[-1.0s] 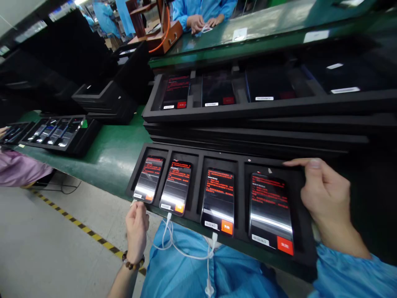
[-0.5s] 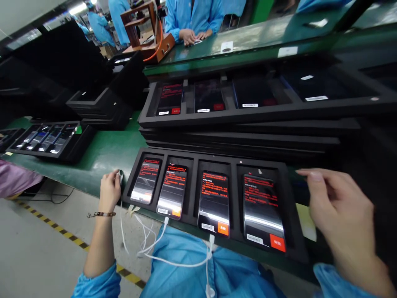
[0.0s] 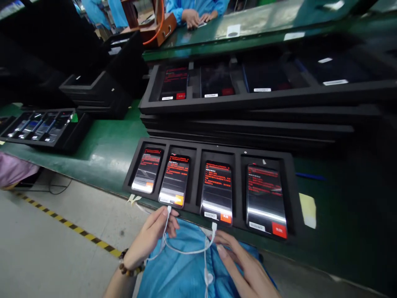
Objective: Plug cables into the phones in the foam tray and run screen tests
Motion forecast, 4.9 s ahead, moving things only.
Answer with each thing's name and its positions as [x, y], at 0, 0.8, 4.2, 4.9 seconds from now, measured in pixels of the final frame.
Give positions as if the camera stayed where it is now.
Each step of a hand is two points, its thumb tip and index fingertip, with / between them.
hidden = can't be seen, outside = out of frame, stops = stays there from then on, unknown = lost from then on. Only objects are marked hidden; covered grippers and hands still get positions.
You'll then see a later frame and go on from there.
black foam tray of red-screen phones: [206, 188] [206, 188] [253, 64] [258, 57]
white charging cable: [192, 252] [165, 291] hidden hidden
white charging cable: [164, 238] [130, 232] hidden hidden
left hand: [170, 207]/[177, 216] [168, 206]/[173, 216] [146, 92]/[147, 87] [148, 105]/[145, 107]
right hand: [218, 251]/[211, 237] [205, 223]/[207, 238] outside [382, 120]/[355, 108]

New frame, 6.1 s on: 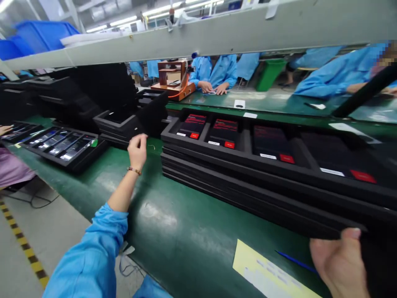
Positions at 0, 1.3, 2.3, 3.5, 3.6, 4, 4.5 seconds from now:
black foam tray: hidden [157, 258] [187, 229] stops
black smartphone: hidden [125, 182] [140, 194] [135, 210] stops
black smartphone: hidden [131, 187] [161, 206] [167, 207] [166, 204] [159, 221] [167, 225]
black smartphone: hidden [140, 222] [193, 221] [193, 221] [193, 221] [194, 222] [200, 223]
black smartphone: hidden outside [235, 247] [240, 254] [238, 254] [243, 255] [243, 255]
left hand: [138, 132]/[137, 133] [84, 214]/[110, 213] [143, 197]/[133, 184] [182, 215]/[185, 199] [180, 210]/[184, 197] [173, 211]/[180, 200] [170, 232]/[173, 217]
right hand: [344, 216]/[325, 191] [207, 266]/[187, 240] [223, 228]/[233, 213] [230, 234]/[230, 210] [228, 235]/[232, 215] [196, 232]/[204, 215] [187, 225]/[184, 209]

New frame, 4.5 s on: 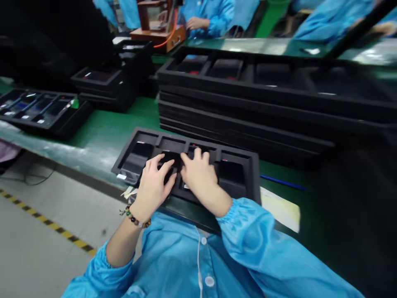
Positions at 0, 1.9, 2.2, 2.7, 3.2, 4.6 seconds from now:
black smartphone: [196, 168] [197, 177] stops
black smartphone: [231, 181] [232, 187] [232, 188] [225, 185] [226, 187] [229, 189]
white charging cable: [129, 199] [111, 221] [61, 248] [189, 245] [202, 241] [206, 239]
white charging cable: hidden [111, 221] [61, 248] [185, 243] [192, 236] [193, 229]
white charging cable: hidden [111, 221] [61, 248] [188, 243] [198, 232] [199, 224]
left hand: [171, 172]/[173, 160] [102, 193]/[107, 196] outside [245, 258]/[234, 262] [245, 232]/[236, 243] [244, 225]/[230, 248]
right hand: [185, 166]/[182, 156] [216, 162]/[219, 158] [225, 160]/[221, 160] [229, 160]/[221, 161] [230, 159]/[222, 161] [226, 162]/[223, 160]

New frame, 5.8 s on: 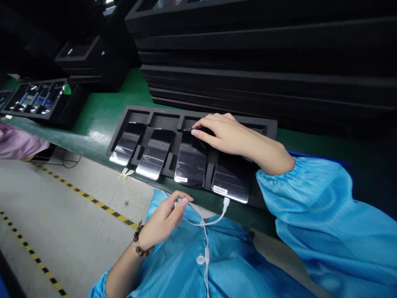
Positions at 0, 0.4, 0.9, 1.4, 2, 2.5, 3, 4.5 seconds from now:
white charging cable: [189, 207] [183, 207] [181, 209] [179, 208] [178, 212] stops
white charging cable: hidden hidden hidden [144, 193] [145, 204] [145, 214] [96, 233] [143, 194]
left hand: [187, 198]/[193, 200] [193, 190]/[200, 190] [196, 189]/[201, 196] [191, 183]/[194, 188] unknown
right hand: [192, 132]/[191, 131] [192, 134]/[188, 131] [188, 131]/[191, 136] [186, 132]/[191, 134] [187, 133]/[191, 135] [189, 129]/[189, 132] [164, 139]/[166, 136] [224, 163]/[215, 150]

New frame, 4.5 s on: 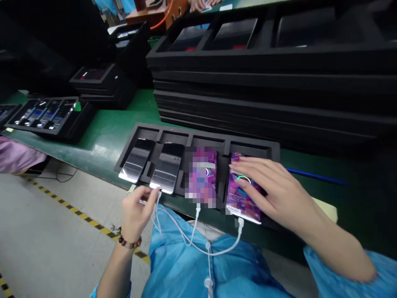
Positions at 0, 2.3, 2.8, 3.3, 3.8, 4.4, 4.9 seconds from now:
right hand: [238, 183]/[228, 170] [222, 186]/[212, 167] [171, 197]/[161, 180] [245, 170]/[236, 158] [252, 197]/[234, 185] [244, 192]/[227, 178] [266, 200]/[249, 186]

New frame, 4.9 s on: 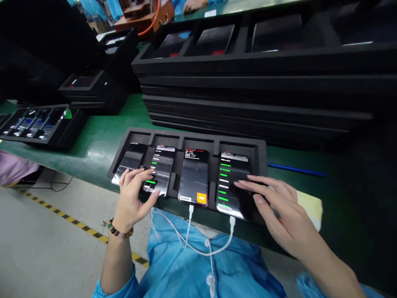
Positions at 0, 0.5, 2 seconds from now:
right hand: [255, 197]/[239, 184] [257, 193]/[242, 178] [262, 192]/[254, 169]

